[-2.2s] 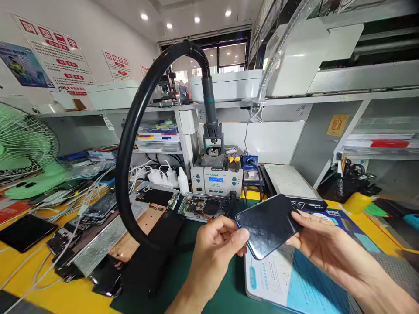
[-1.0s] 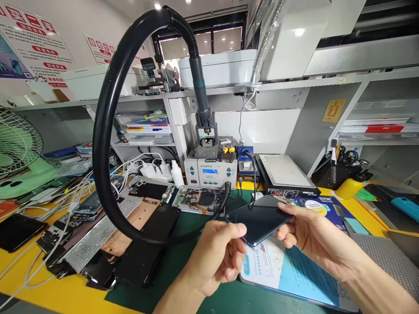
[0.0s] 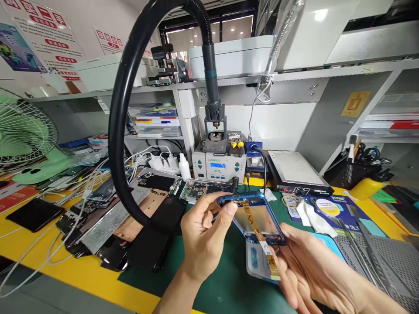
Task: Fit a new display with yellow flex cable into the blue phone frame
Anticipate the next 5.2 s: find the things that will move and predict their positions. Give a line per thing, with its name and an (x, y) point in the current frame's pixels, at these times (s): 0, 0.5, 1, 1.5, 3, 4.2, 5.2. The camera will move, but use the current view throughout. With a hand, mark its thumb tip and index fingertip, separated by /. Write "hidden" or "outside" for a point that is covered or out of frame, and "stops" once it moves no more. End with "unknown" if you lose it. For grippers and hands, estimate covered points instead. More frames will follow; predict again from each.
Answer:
blue phone frame: (254, 218) (252, 236) (253, 240) (253, 237) (285, 255) (230, 205) (231, 208)
display with yellow flex cable: (254, 220) (252, 235) (253, 237) (253, 234) (285, 258) (231, 206) (232, 207)
left hand: (233, 204)/(234, 197) (237, 204)/(238, 199) (236, 211)/(238, 200) (235, 208)/(222, 185) (269, 226)/(324, 296) (233, 200)/(256, 209) (234, 204)/(250, 208)
right hand: (268, 233)/(273, 269) (260, 257)/(254, 263) (264, 251)/(260, 275) (261, 248)/(256, 271) (282, 220)/(281, 192) (269, 256)/(257, 248) (262, 247)/(255, 242)

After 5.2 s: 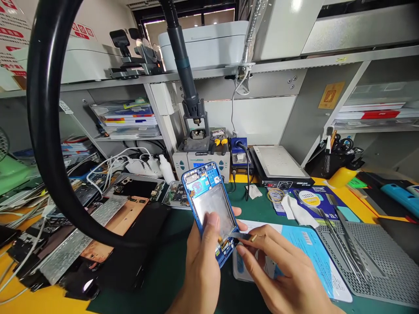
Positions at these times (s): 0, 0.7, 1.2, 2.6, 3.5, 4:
blue phone frame: (211, 214) (218, 212) (216, 214) (220, 216) (213, 217) (217, 214)
display with yellow flex cable: (213, 212) (220, 212) (218, 216) (221, 217) (214, 217) (217, 216)
left hand: (213, 209)/(233, 210) (220, 216)/(232, 213) (217, 209)/(234, 211) (217, 210)/(241, 216) (202, 213)/(237, 220) (194, 206)/(237, 209)
right hand: (246, 252)/(237, 249) (238, 243)/(241, 255) (245, 249)/(238, 243) (248, 256)/(245, 262) (253, 277)/(242, 262) (255, 259)/(253, 245)

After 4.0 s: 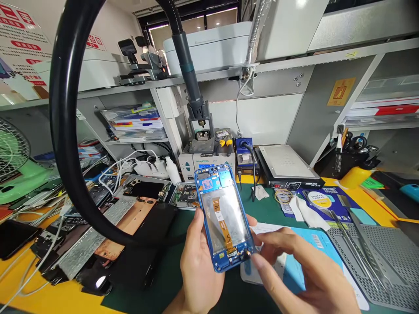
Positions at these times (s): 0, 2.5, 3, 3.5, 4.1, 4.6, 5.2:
blue phone frame: (224, 215) (271, 217) (259, 233) (265, 229) stops
display with yellow flex cable: (224, 217) (215, 213) (212, 211) (218, 214) (223, 216) (227, 215) (231, 208)
left hand: (200, 207)/(244, 211) (200, 194)/(222, 197) (196, 194)/(220, 196) (202, 195)/(229, 196) (207, 199)/(237, 200) (210, 200)/(238, 198) (236, 255)/(244, 204)
right hand: (263, 261)/(261, 247) (278, 239)/(275, 224) (269, 255)/(280, 253) (257, 262)/(253, 243) (254, 257)/(247, 259) (248, 248)/(248, 262) (256, 246)/(254, 257)

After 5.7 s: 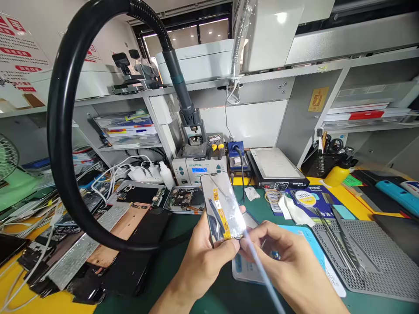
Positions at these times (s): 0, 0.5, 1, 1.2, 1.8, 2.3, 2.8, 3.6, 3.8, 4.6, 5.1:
left hand: (240, 237)/(236, 205) (236, 232)/(232, 205) (236, 235)/(234, 204) (234, 245)/(235, 205) (234, 248)/(235, 208) (234, 242)/(237, 207) (233, 244)/(236, 206) (236, 240)/(232, 204) (238, 240)/(231, 203) (246, 249)/(243, 208) (241, 242)/(240, 209)
right hand: (240, 237)/(246, 254) (243, 244)/(236, 244) (250, 256)/(233, 238) (250, 257)/(233, 240) (254, 257)/(237, 245) (258, 259)/(238, 249) (256, 259)/(238, 251) (246, 240)/(249, 248) (242, 239)/(247, 247) (239, 237)/(254, 264) (237, 234)/(251, 261)

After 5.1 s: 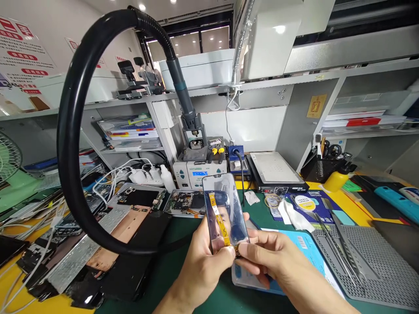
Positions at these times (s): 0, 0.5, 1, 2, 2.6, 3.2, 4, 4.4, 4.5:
blue phone frame: (253, 228) (253, 228) (245, 260) (257, 185) (253, 189) (248, 196) (224, 206) (228, 202) (228, 202)
display with yellow flex cable: (225, 214) (216, 210) (207, 209) (220, 204) (222, 205) stops
left hand: (241, 247)/(240, 213) (230, 235)/(228, 207) (222, 240)/(217, 202) (226, 237)/(218, 201) (225, 241)/(221, 198) (224, 240)/(221, 201) (237, 241)/(233, 198) (245, 237)/(243, 203) (245, 237)/(243, 203)
right hand: (236, 239)/(251, 266) (270, 237)/(270, 223) (248, 238)/(259, 251) (274, 189)/(260, 184) (275, 195)/(256, 187) (268, 211)/(252, 186) (224, 235)/(241, 196) (222, 235)/(249, 195) (222, 235)/(248, 195)

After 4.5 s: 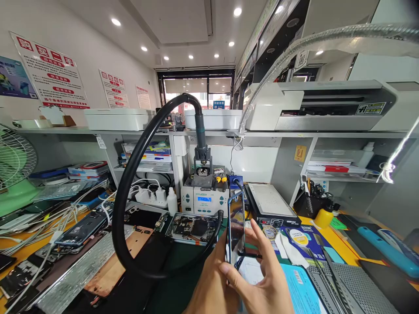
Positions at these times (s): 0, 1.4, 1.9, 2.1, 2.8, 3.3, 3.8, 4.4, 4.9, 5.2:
blue phone frame: (236, 226) (237, 241) (238, 243) (237, 243) (237, 243) (236, 243) stops
display with yellow flex cable: (229, 231) (237, 246) (237, 246) (237, 245) (236, 246) (235, 246) (235, 245) (234, 242) stops
left hand: (248, 260)/(246, 229) (241, 296)/(248, 247) (235, 295)/(245, 241) (234, 294)/(244, 240) (237, 289)/(246, 243) (239, 294)/(247, 245) (240, 291)/(246, 244) (243, 284)/(245, 245) (238, 288)/(243, 242) (233, 272)/(244, 243)
right hand: (228, 258)/(250, 223) (247, 240)/(249, 247) (247, 243)/(251, 253) (247, 244)/(249, 251) (246, 243)/(248, 240) (246, 243)/(248, 237) (245, 242)/(246, 235) (246, 263)/(237, 244) stops

